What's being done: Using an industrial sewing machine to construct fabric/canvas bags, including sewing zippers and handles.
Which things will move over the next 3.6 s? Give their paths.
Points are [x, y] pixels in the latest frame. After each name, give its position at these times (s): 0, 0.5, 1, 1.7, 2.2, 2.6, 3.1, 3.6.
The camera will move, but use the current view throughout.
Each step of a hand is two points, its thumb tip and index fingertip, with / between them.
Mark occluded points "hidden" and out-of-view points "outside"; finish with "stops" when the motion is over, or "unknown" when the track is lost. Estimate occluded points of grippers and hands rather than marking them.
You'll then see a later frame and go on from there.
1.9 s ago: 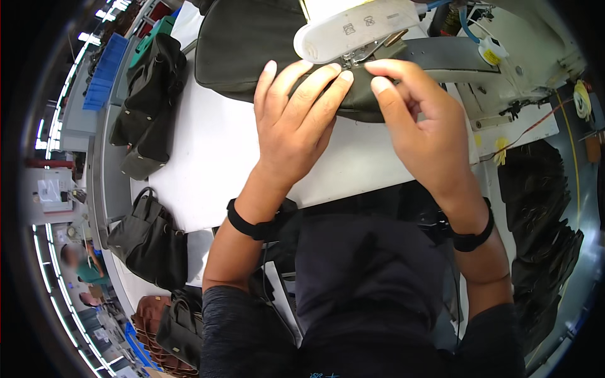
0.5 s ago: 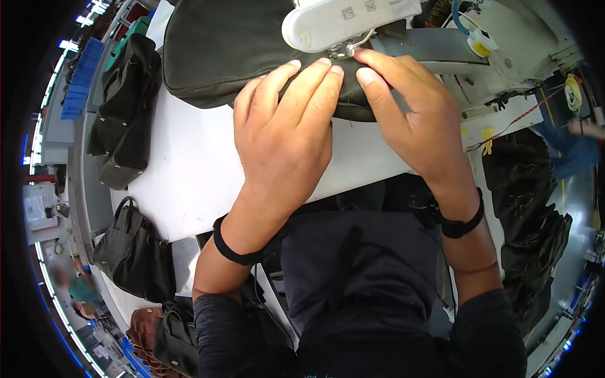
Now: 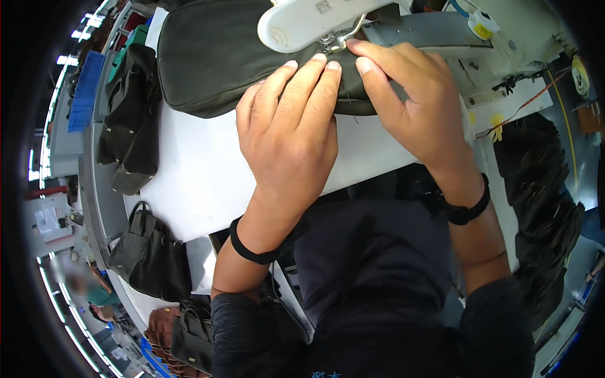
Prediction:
olive canvas zipper bag: [227, 57] [221, 62] [216, 57] [234, 58] [324, 73] stops
left hand: [315, 100]/[331, 71] [313, 105]/[333, 70] [310, 110]/[335, 66] [331, 144]/[338, 92] [296, 82]/[302, 51] [303, 91]/[322, 59] [305, 83]/[324, 65] [306, 87]/[325, 65]
right hand: [367, 65]/[354, 49] [366, 61]/[354, 47] [367, 56]/[354, 40] [364, 57]/[358, 38] [350, 75]/[333, 85] [338, 69]/[338, 98] [335, 75]/[339, 98] [341, 70]/[345, 100]

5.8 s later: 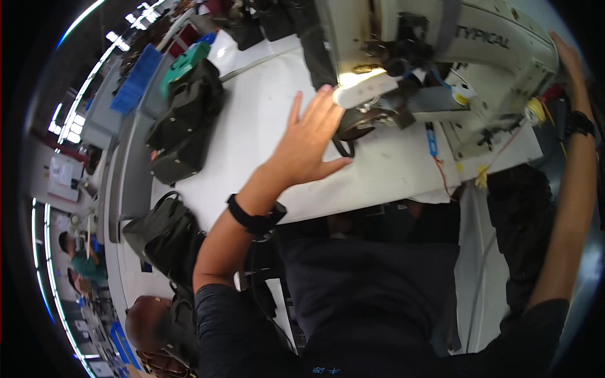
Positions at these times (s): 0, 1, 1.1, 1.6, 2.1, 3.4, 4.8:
olive canvas zipper bag: [345, 109] [272, 107] [269, 121] [275, 135] [277, 136] [232, 123] [232, 162]
blue thread snips: [431, 140] [431, 140] [431, 140] [430, 131] [354, 144] [430, 150] [429, 147]
left hand: [341, 153]/[343, 110] [284, 136]/[289, 125] [288, 155]/[294, 138] [308, 178]/[329, 156] [310, 179]/[328, 156] [247, 161]/[209, 134] [224, 208]/[201, 180]
right hand: [553, 31]/[553, 37] [565, 65]/[560, 64] [573, 81]/[564, 78] [432, 138]/[432, 125] [353, 149]/[357, 153] [421, 146]/[424, 146] [420, 144]/[421, 141]

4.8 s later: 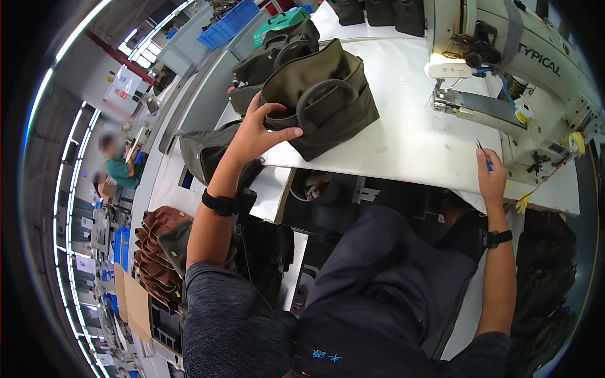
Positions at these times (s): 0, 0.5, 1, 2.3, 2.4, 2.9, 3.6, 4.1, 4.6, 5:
olive canvas zipper bag: [320, 102] [326, 99] [338, 27] hidden hidden hidden hidden hidden hidden hidden
olive canvas zipper bag: [274, 52] [274, 52] [274, 52] [274, 52] [274, 52] [285, 56] [339, 109] [330, 98] [341, 91] [353, 123]
blue thread snips: [486, 158] [484, 158] [488, 175] [489, 168] [489, 166] [481, 150] [479, 148] [470, 130] [478, 146] [480, 145]
left hand: [298, 136]/[285, 108] [298, 118]/[293, 116] [321, 24]/[319, 32] [383, 78]/[364, 64] [385, 85]/[363, 69] [287, 57]/[274, 52] [334, 128]/[333, 121] [356, 73]/[364, 74] [300, 122]/[316, 98] [348, 181]/[351, 168]
right hand: [479, 151]/[481, 151] [478, 152]/[480, 153] [482, 174]/[484, 172] [484, 166]/[489, 166] [483, 160]/[488, 159] [478, 156]/[484, 144] [476, 153]/[480, 143] [461, 140]/[462, 134] [477, 152]/[479, 142] [479, 148]/[481, 136]

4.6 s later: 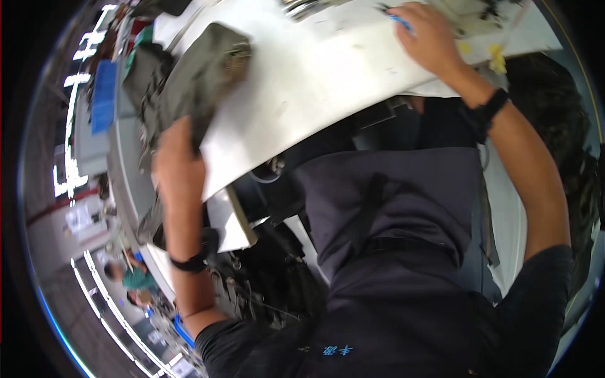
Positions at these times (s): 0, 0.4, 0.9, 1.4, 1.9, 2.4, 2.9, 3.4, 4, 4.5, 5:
olive canvas zipper bag: [200, 85] [231, 109] [203, 139] [196, 162] [194, 166] [196, 142] [186, 163] [182, 173] [199, 162] [203, 148] [215, 137]
blue thread snips: [397, 20] [399, 18] [391, 34] stops
left hand: [189, 151]/[181, 119] [275, 166]/[268, 151] [199, 151]/[194, 149] [191, 161]/[124, 116] [153, 149]/[160, 138] [152, 144]/[164, 162] [140, 152]/[167, 157] [136, 159]/[157, 188] [167, 156]/[171, 148] [165, 121]/[174, 115] [140, 129]/[156, 112]
right hand: [401, 27]/[396, 15] [401, 21]/[393, 6] [306, 116]/[276, 79] [223, 79]/[224, 71] [197, 75]/[206, 63] [238, 38]/[258, 27] [221, 50]/[263, 31] [228, 48]/[276, 29] [231, 41]/[282, 35] [263, 62]/[310, 80] [296, 73]/[340, 80]

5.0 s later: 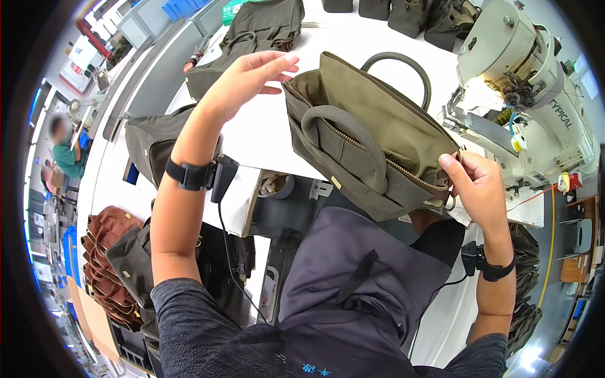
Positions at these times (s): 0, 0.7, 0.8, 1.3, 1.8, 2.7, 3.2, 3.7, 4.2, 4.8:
olive canvas zipper bag: [369, 140] [374, 137] [373, 135] [372, 136] [373, 143] [372, 151] [377, 158] [374, 157] [341, 148] [373, 152]
left hand: [290, 55]/[297, 60] [328, 65]/[331, 59] [330, 65]/[333, 60] [339, 65]/[339, 69] [296, 89]/[322, 78] [317, 89]/[323, 86] [326, 91]/[323, 78] [315, 86]/[320, 76] [290, 80]/[302, 67] [305, 108]/[319, 87]
right hand: [442, 158]/[451, 179] [459, 148]/[454, 170] [460, 147]/[454, 169] [468, 149]/[467, 174] [471, 164]/[470, 166] [370, 74]/[367, 73] [358, 71]/[358, 63] [362, 76]/[362, 77] [333, 79]/[329, 70] [373, 80]/[368, 77]

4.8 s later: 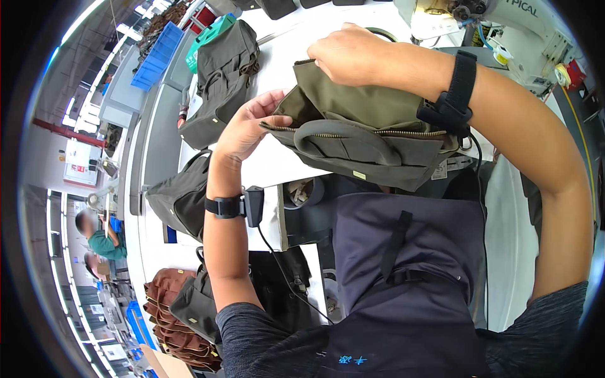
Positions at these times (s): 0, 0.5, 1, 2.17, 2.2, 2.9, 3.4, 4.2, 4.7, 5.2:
olive canvas zipper bag: [364, 128] [361, 130] [369, 133] [370, 133] [370, 134] [371, 134] [374, 132] [372, 137] [374, 133] [361, 149]
left hand: [285, 117]/[290, 94] [277, 121]/[288, 105] [298, 102]/[295, 87] [293, 93]/[294, 91] [294, 93]/[295, 91] [278, 107]/[291, 95] [289, 102]/[293, 86] [297, 95]/[293, 103] [277, 113]/[292, 101] [289, 98]/[283, 113]
right hand: [331, 64]/[327, 63] [331, 66]/[326, 64] [318, 71]/[317, 68] [317, 70]/[317, 65] [317, 71]/[316, 66] [318, 70]/[319, 64] [319, 68]/[319, 63] [315, 71]/[316, 68] [317, 76]/[318, 71] [308, 81]/[307, 73]

